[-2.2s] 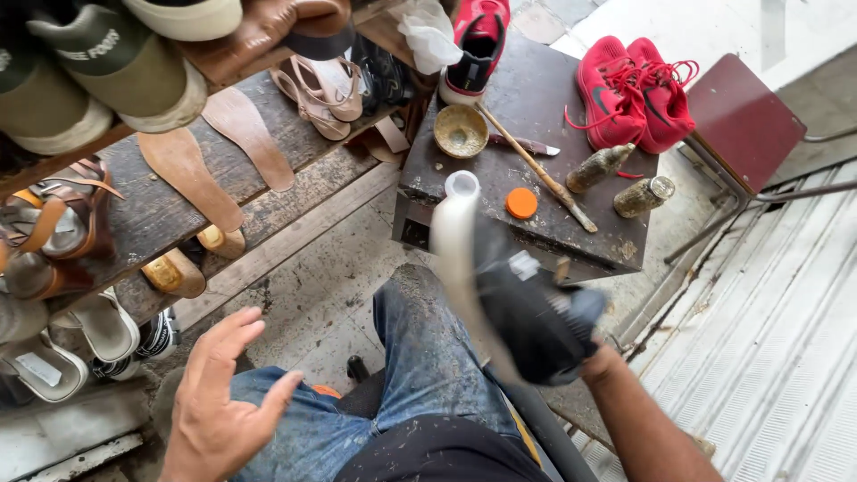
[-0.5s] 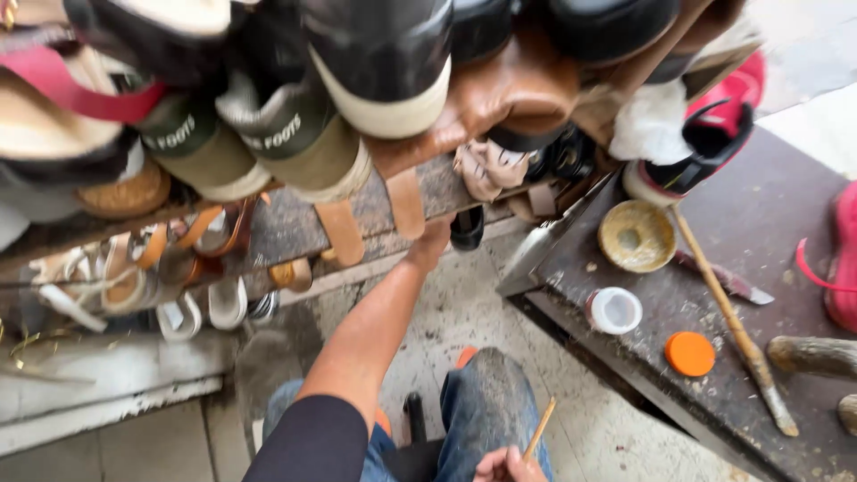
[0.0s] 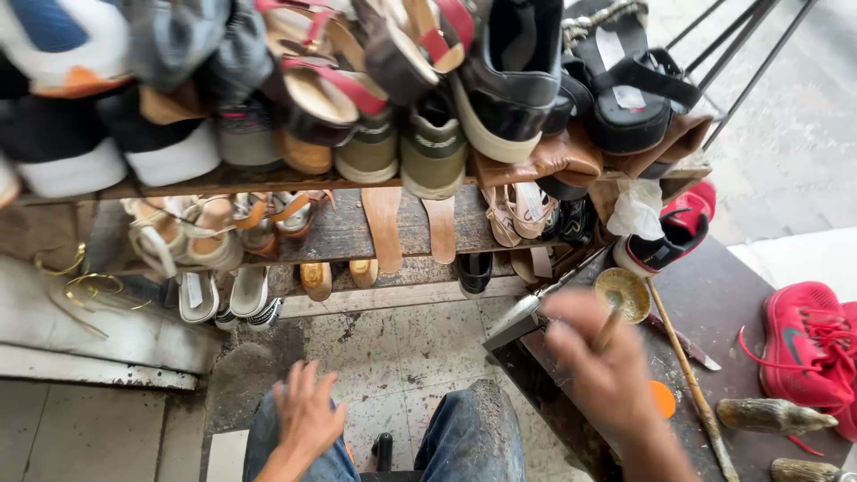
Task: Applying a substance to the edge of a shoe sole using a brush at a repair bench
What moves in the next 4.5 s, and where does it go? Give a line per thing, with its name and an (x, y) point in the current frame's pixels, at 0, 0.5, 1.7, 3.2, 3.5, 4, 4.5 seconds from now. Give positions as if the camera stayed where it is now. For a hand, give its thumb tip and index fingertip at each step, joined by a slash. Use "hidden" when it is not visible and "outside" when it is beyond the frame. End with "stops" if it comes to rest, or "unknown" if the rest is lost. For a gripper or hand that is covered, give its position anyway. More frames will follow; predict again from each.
black zippered sneaker with white sole: (506, 74) (521, 45) outside outside outside outside outside
thin wooden-handled brush: (609, 328) (568, 19) (519, 419) (517, 419) (516, 419) (486, 413) (472, 405)
left hand: (344, 403)/(333, 375) (332, 477)/(306, 434) outside/(441, 399) outside/(432, 468) outside/(428, 477) (448, 422)/(443, 401) (450, 401)/(446, 392)
right hand: (549, 330)/(540, 315) (500, 130)/(545, 84) (476, 438)/(471, 419) (473, 451)/(481, 423) (473, 452)/(482, 428) (438, 452)/(454, 404) (430, 441)/(445, 406)

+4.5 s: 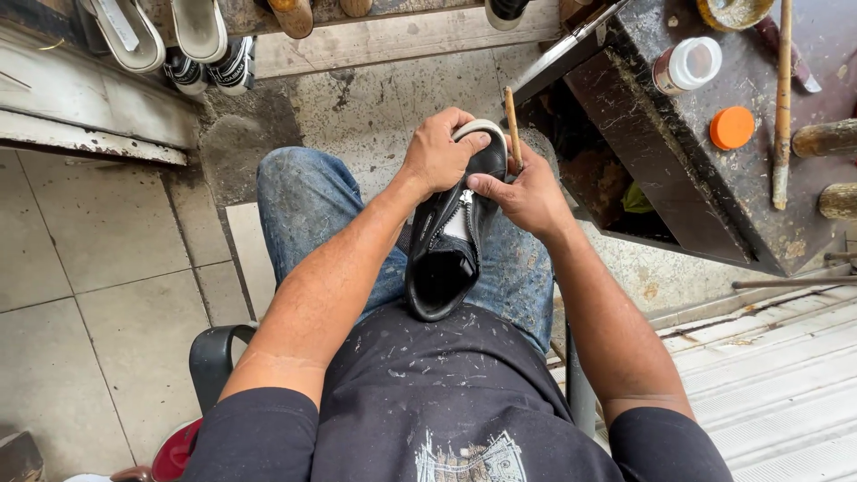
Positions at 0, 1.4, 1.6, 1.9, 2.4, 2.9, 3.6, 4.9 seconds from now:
black zippered sneaker with white sole: (455, 225) (433, 207) (428, 195) (442, 169) (455, 166) (458, 187) (435, 185) (429, 218)
thin wooden-handled brush: (514, 137) (527, 166) (507, 191) (511, 195) (520, 189) (523, 165) (484, 189) (487, 233)
left hand: (484, 137)/(478, 129) (456, 197)/(428, 137) (438, 179)/(414, 124) (442, 138)/(391, 85) (471, 214)/(479, 205) (485, 166)/(437, 153) (417, 168)/(410, 145) (420, 165)/(382, 101)
right hand: (464, 178)/(480, 142) (487, 192)/(479, 166) (477, 215)/(465, 194) (491, 221)/(463, 200) (506, 191)/(481, 202) (507, 171)/(490, 190) (454, 212)/(447, 201) (489, 308)/(447, 262)

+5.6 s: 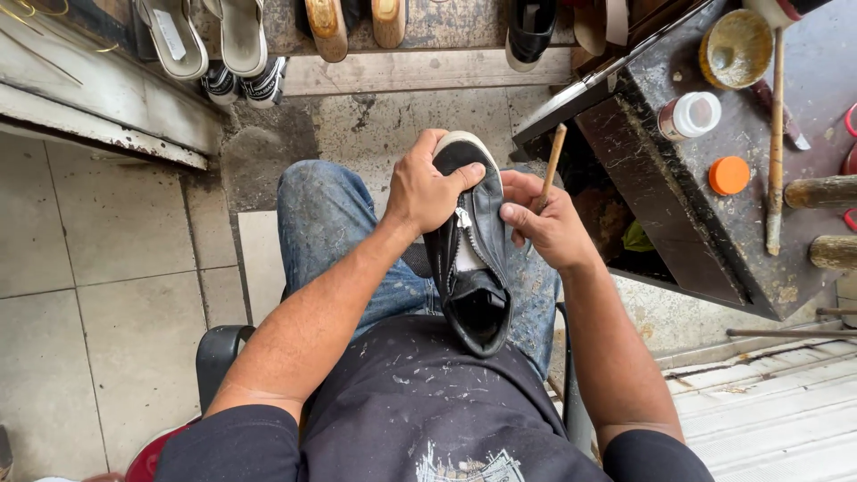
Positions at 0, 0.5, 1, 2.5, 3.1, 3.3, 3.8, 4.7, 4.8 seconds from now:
black zippered sneaker with white sole: (471, 244) (474, 247) (471, 251) (497, 267) (499, 267) (499, 270) (506, 278) stops
thin wooden-handled brush: (548, 181) (551, 182) (538, 189) (767, 111) (815, 107) (806, 124) (749, 195) (638, 225) (634, 225)
left hand: (476, 162)/(453, 145) (467, 146)/(460, 152) (462, 154)/(458, 157) (542, 193)/(531, 182) (545, 193)/(533, 182) (546, 193)/(535, 181) (552, 197)/(540, 183) stops
right hand: (501, 212)/(498, 178) (502, 213)/(497, 183) (495, 214)/(491, 192) (718, 111)/(717, 103) (741, 103)/(751, 99) (752, 112)/(767, 111) (677, 182)/(699, 182) (588, 196)/(594, 205) (591, 196)/(594, 206)

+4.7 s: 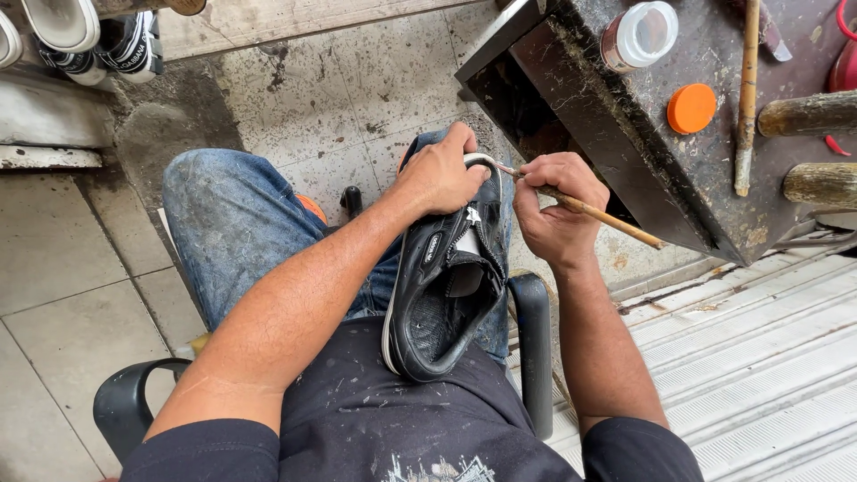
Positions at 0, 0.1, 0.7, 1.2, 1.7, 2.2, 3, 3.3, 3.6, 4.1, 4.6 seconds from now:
thin wooden-handled brush: (578, 205) (574, 205) (567, 213) (554, 223) (574, 209) (564, 221) (552, 242) (552, 238) (560, 232) (552, 233) (818, 92)
right hand: (520, 171)/(525, 185) (522, 172)/(525, 186) (520, 177)/(518, 190) (509, 181)/(506, 196) (533, 177)/(527, 189) (525, 189)/(521, 205) (517, 198)/(512, 220) (518, 196)/(512, 217) (521, 194)/(517, 218) (516, 193)/(510, 216) (726, 65)/(729, 60)

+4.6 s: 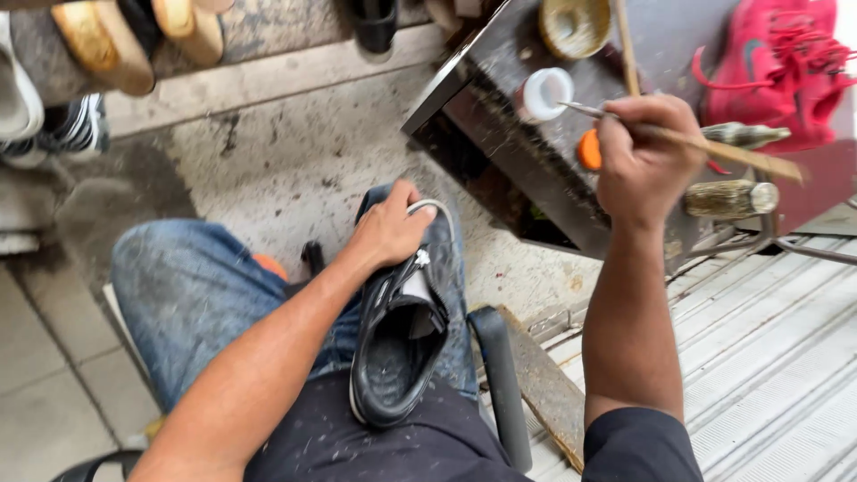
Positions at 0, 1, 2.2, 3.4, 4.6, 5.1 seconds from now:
black zippered sneaker with white sole: (402, 319) (417, 305) (408, 317) stops
thin wooden-handled brush: (676, 138) (626, 80) (539, 242) (519, 249) (522, 247) (512, 255)
left hand: (429, 211)/(412, 210) (463, 213)/(456, 181) (427, 214)/(415, 215) stops
right hand: (609, 121)/(608, 118) (577, 79)/(584, 80) (486, 226)/(503, 233) (471, 229)/(476, 245) (477, 224)/(478, 241) (473, 231)/(472, 250)

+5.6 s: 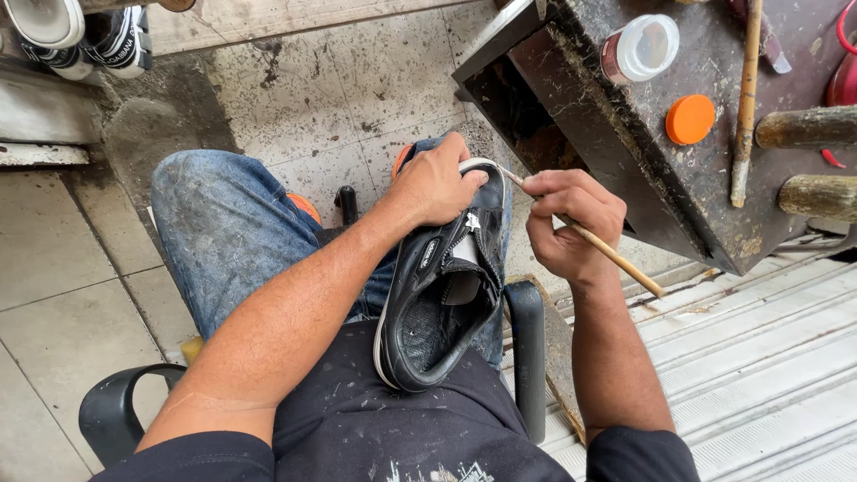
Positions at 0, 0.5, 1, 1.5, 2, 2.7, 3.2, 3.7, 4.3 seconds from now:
black zippered sneaker with white sole: (441, 274) (445, 274) (454, 308) (403, 306) (391, 304) (359, 295) (351, 234) (286, 207) (336, 160)
thin wooden-handled brush: (581, 232) (620, 171) (688, 151) (631, 44) (531, 69) (487, 114) (488, 89) (394, 172) (401, 168)
left hand: (480, 173)/(464, 167) (492, 185)/(479, 153) (513, 255)/(512, 128) (473, 220)/(466, 115) (446, 170)/(442, 133) (412, 97)/(376, 139) (334, 64)/(342, 93) (310, 213)/(291, 166) (335, 294)/(299, 147)
right hand: (541, 194)/(534, 216) (563, 173)/(554, 168) (553, 163)/(567, 151) (528, 95)/(495, 126) (468, 131)/(463, 154) (392, 183)/(385, 113) (435, 121)/(400, 86) (349, 201)/(328, 173) (382, 182)/(359, 185)

